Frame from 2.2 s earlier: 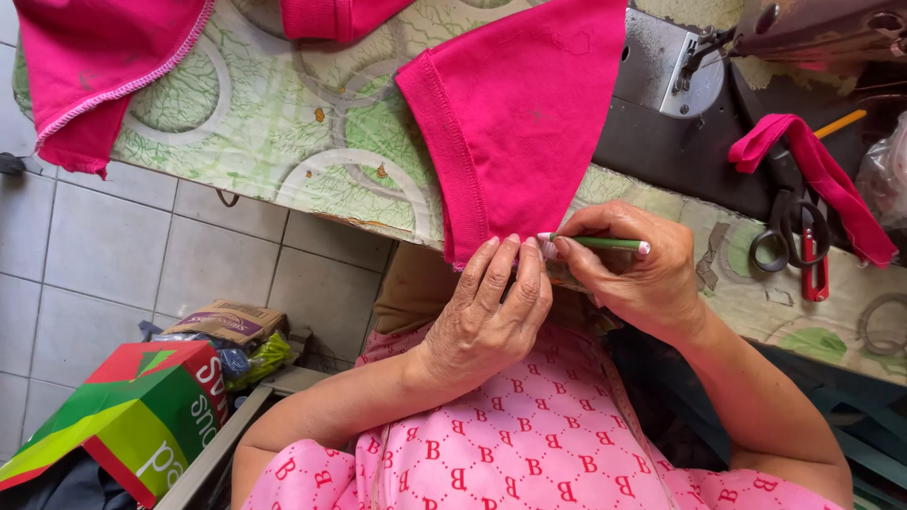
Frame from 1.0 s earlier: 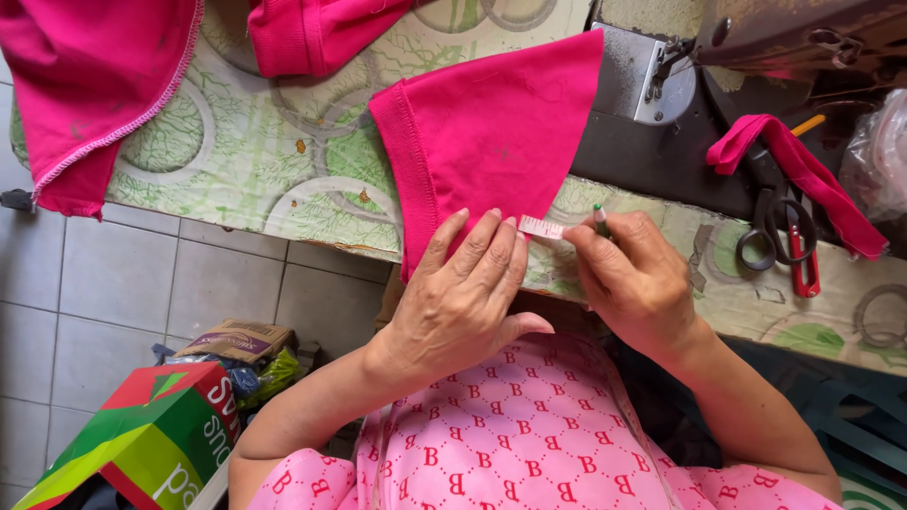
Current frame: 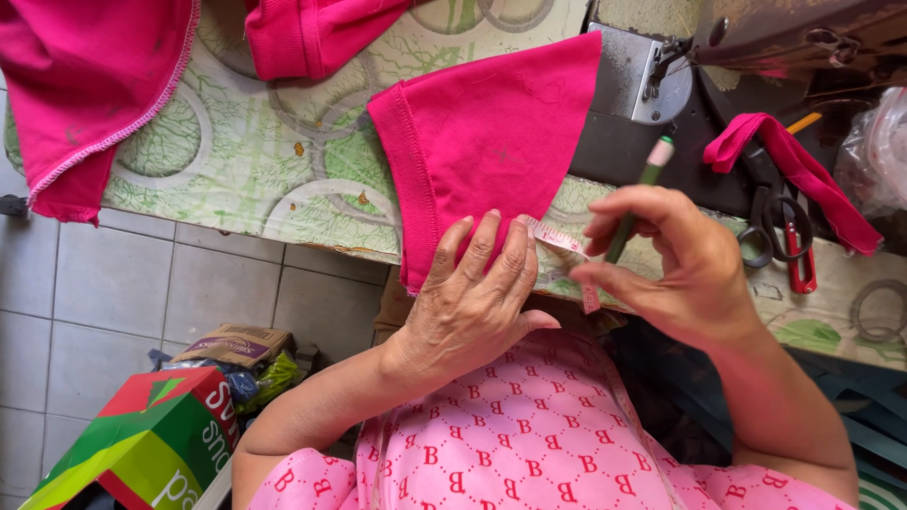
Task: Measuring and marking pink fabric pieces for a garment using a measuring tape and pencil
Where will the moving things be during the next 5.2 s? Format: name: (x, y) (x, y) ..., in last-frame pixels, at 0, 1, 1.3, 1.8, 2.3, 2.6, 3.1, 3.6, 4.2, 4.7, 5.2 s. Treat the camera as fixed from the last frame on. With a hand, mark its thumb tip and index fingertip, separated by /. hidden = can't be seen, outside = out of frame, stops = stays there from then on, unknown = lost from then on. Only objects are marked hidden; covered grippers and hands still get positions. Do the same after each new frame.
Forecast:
pink sleeve piece with ribbed cuff: (482, 149) (482, 149) (482, 149) (485, 158) (448, 194) (447, 191) (445, 188) (445, 188) (445, 188) (445, 188) (443, 203)
green marking pencil: (638, 198) (584, 212) (593, 214) (641, 252) (600, 254) (583, 270) (586, 274) (623, 258) (581, 201) (582, 259) (659, 213)
pink and white measuring tape: (563, 244) (547, 236) (550, 234) (579, 217) (548, 212) (538, 225) (543, 227) (553, 234) (579, 285) (537, 228) (592, 169)
left hand: (569, 322)/(532, 238) (567, 316)/(532, 242) (566, 317)/(534, 239) (524, 193)/(569, 126) (504, 269)/(515, 169) (502, 250)/(511, 228) (510, 253)/(526, 235) (511, 253)/(527, 234) (509, 255)/(527, 230) (517, 248)/(528, 231) (506, 167)/(547, 123)
right hand: (578, 279)/(602, 208) (537, 211)/(545, 210) (549, 208)/(550, 201) (619, 235)/(612, 219) (588, 225)/(577, 218) (572, 241)/(559, 239) (572, 241)/(561, 244) (578, 233)/(566, 205) (531, 205)/(532, 198) (545, 260)/(550, 225) (630, 179)/(622, 180)

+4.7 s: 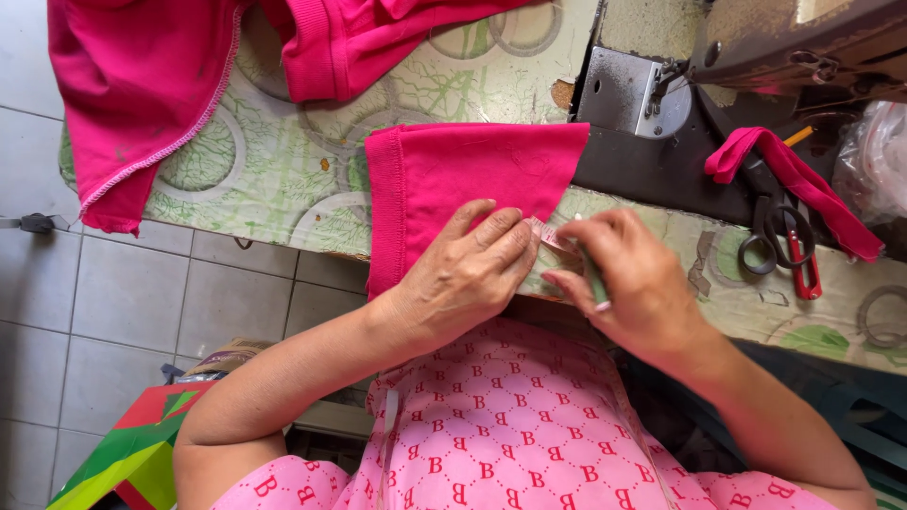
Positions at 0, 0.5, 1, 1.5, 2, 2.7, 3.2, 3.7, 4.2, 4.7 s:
pink sleeve piece with ribbed cuff: (461, 198) (458, 214) (436, 222) stops
green marking pencil: (591, 265) (662, 219) (605, 248) (604, 252) (624, 187) (627, 191) (632, 209) (610, 202) (609, 203) (630, 173)
pink and white measuring tape: (547, 235) (598, 179) (558, 210) (562, 212) (573, 215) (571, 217) (580, 175) (571, 182) stops
left hand: (529, 253)/(538, 238) (516, 179)/(554, 138) (509, 215)/(532, 194) (527, 221)/(542, 210) (526, 221)/(548, 203) (524, 222)/(546, 207) (519, 215)/(548, 193) (522, 215)/(560, 186) (521, 218)/(554, 188) (519, 219)/(553, 189)
right hand: (555, 266)/(559, 232) (633, 188)/(626, 189) (591, 223)/(581, 207) (596, 219)/(582, 216) (570, 192)/(570, 181) (582, 183)/(574, 174) (609, 190)/(601, 177) (602, 196)/(593, 189) (601, 199)/(589, 190) (586, 184)/(585, 170)

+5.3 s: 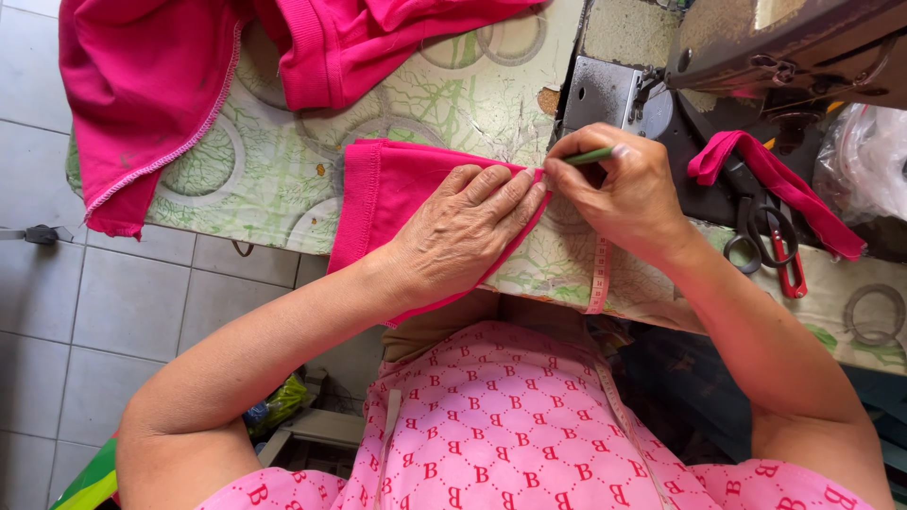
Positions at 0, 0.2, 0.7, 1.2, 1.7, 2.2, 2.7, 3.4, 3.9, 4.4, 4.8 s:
pink sleeve piece with ribbed cuff: (425, 218) (425, 218) (439, 183) (441, 184) (421, 267) (464, 166) (465, 153) (475, 179) stops
folded pink fabric piece: hidden hidden hidden hidden hidden hidden hidden (403, 116) (371, 147) stops
green marking pencil: (584, 157) (632, 172) (657, 196) (655, 207) (675, 209) (670, 207) (661, 209) (659, 215) (613, 250) (608, 273) (559, 304)
pink and white measuring tape: (601, 262) (569, 186) (614, 176) (610, 191) (627, 189) (626, 188) (617, 193) (610, 197) (562, 233) (558, 255) (514, 283)
left hand: (508, 219)/(543, 189) (508, 218)/(544, 185) (507, 166)/(544, 125) (408, 305)/(433, 263) (447, 228)/(419, 207) (510, 54)/(502, 52) (488, 274)/(479, 282) (304, 164)/(316, 146) (510, 269)/(497, 253) (483, 422)/(485, 421) (496, 316)/(501, 302)
right hand: (549, 162)/(550, 158) (581, 164)/(571, 156) (636, 179)/(626, 175) (632, 190)/(624, 188) (648, 188)/(641, 186) (647, 188)/(637, 182) (640, 190)/(630, 185) (636, 201)/(625, 196) (584, 233)/(575, 229) (575, 254)/(566, 254) (539, 288)/(525, 281)

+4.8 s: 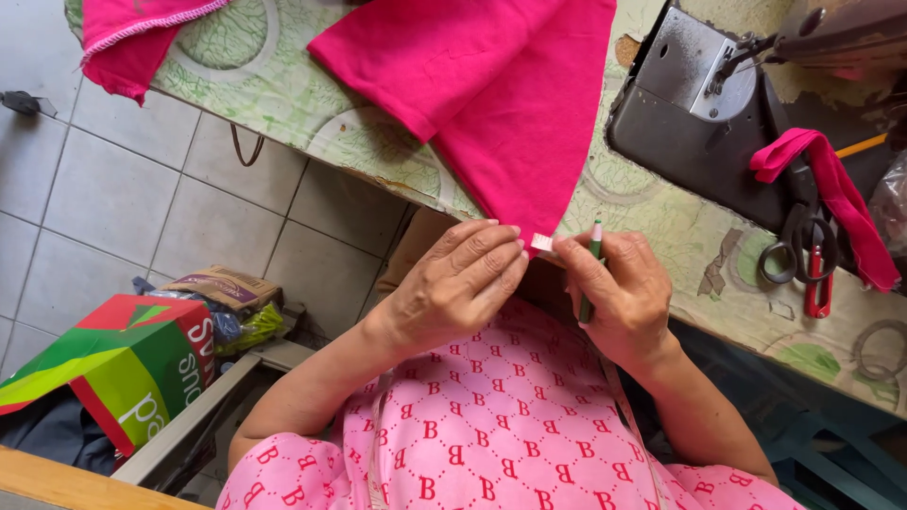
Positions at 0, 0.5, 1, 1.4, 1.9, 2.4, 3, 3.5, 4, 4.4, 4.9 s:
pink sleeve piece with ribbed cuff: (527, 120) (527, 120) (527, 120) (527, 120) (527, 120) (527, 120) (546, 118) stops
green marking pencil: (590, 275) (580, 277) (628, 255) (600, 229) (590, 237) (590, 289) (625, 273) (608, 281) (602, 284) (600, 283) (641, 238)
pink and white measuring tape: (546, 244) (538, 243) (557, 254) (547, 250) (545, 261) (544, 245) (578, 230) (570, 236) (565, 237) (563, 236) (574, 245)
left hand: (526, 272)/(533, 260) (530, 288)/(544, 263) (530, 285)/(543, 256) (531, 288)/(544, 259) (528, 285)/(541, 259) (538, 278)/(547, 256) (574, 177)/(598, 98) (549, 266)/(562, 247) (548, 273)/(567, 250) (545, 273)/(564, 250) (557, 275)/(563, 253)
right hand: (572, 254)/(559, 244) (566, 263)/(551, 246) (583, 244)/(583, 199) (545, 227)/(547, 221) (539, 227)/(541, 225) (569, 267)/(562, 257) (618, 253)/(603, 234) (597, 263)/(581, 243) (590, 265)/(577, 249) (585, 263)/(576, 249) (587, 228)/(587, 216)

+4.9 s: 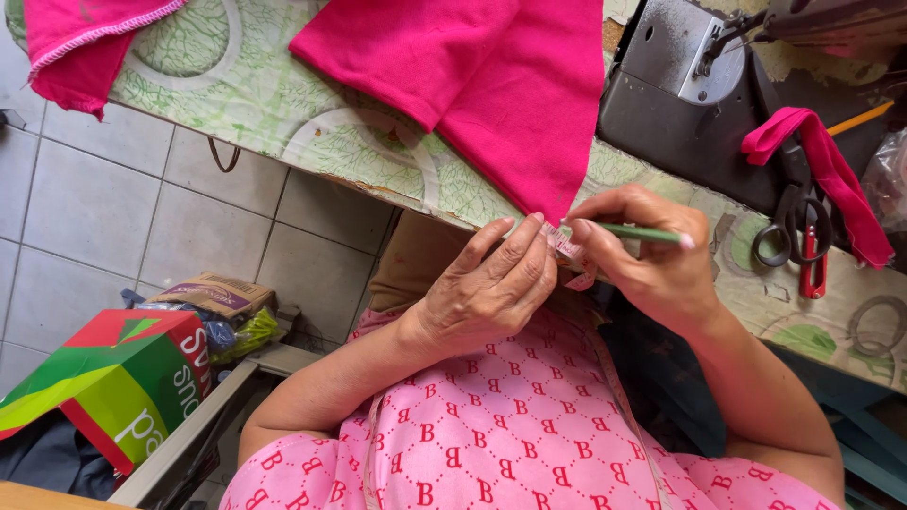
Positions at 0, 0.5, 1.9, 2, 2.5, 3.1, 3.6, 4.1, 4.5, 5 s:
pink sleeve piece with ribbed cuff: (527, 119) (527, 119) (512, 121) (511, 118) (511, 118) (511, 118) (511, 118) (510, 126) stops
folded pink fabric piece: (411, 42) (411, 42) (411, 42) (411, 42) (411, 42) (411, 42) (411, 42) (424, 37) stops
green marking pencil: (631, 232) (601, 229) (595, 245) (594, 247) (592, 249) (593, 193) (634, 225) (629, 199) (599, 225) (598, 233)
pink and white measuring tape: (563, 244) (574, 275) (550, 209) (551, 207) (550, 208) (547, 205) (559, 207) (572, 171) (559, 186) (562, 188)
left hand: (547, 275)/(552, 251) (547, 273)/(551, 251) (540, 244)/(547, 225) (543, 247)/(552, 223) (539, 247)/(550, 216) (536, 248)/(547, 215) (532, 239)/(549, 209) (523, 191)/(532, 181) (538, 221)/(550, 200) (536, 225)/(555, 192)
right hand: (575, 224)/(575, 212) (550, 218)/(546, 214) (583, 220)/(571, 213) (584, 220)/(573, 214) (584, 227)/(574, 218) (548, 190)/(551, 181) (577, 234)/(585, 202) (610, 183)/(596, 170) (592, 201)/(581, 194) (591, 211)/(583, 205)

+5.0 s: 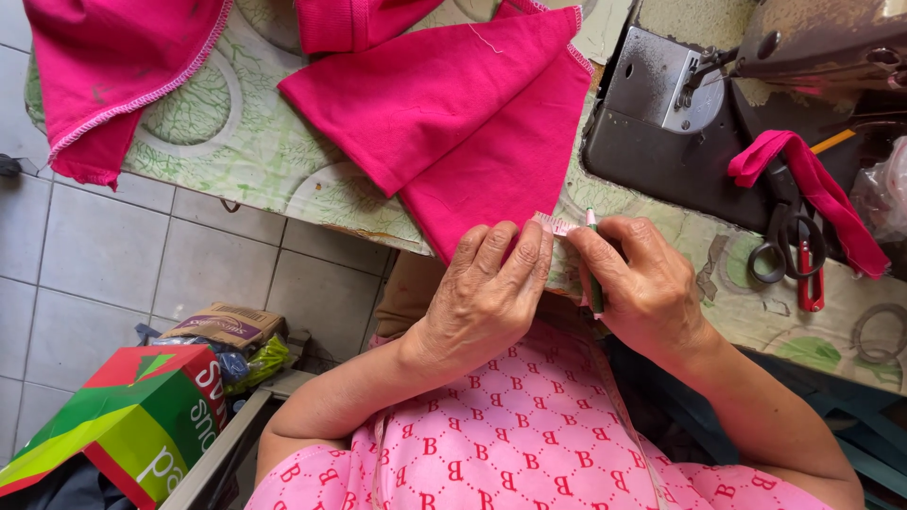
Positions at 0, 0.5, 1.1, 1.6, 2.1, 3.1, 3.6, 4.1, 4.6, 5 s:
folded pink fabric piece: (419, 96) (419, 96) (419, 96) (419, 96) (411, 113) (409, 109) stops
green marking pencil: (594, 265) (628, 251) (589, 206) (609, 256) (600, 225) (610, 236) (613, 171) (596, 171) (635, 207) (629, 172)
pink and white measuring tape: (556, 225) (560, 229) (587, 282) (560, 225) (549, 189) (561, 194) (553, 192) (592, 258) (572, 191) (575, 142)
left hand: (532, 266)/(548, 232) (533, 267)/(549, 234) (535, 265)/(544, 237) (544, 239)/(547, 232) (507, 215)/(516, 196) (535, 234)/(548, 202) (538, 235)/(551, 203) (532, 234)/(548, 204) (546, 198)/(544, 201) (529, 164)/(542, 139)
right hand: (586, 243)/(577, 239) (584, 228)/(573, 202) (544, 207)/(544, 202) (592, 241)/(580, 229) (576, 203)/(569, 198) (580, 204)/(572, 188) (557, 178)/(560, 167) (547, 171)/(550, 167) (612, 205)/(604, 187) (614, 158)/(595, 147)

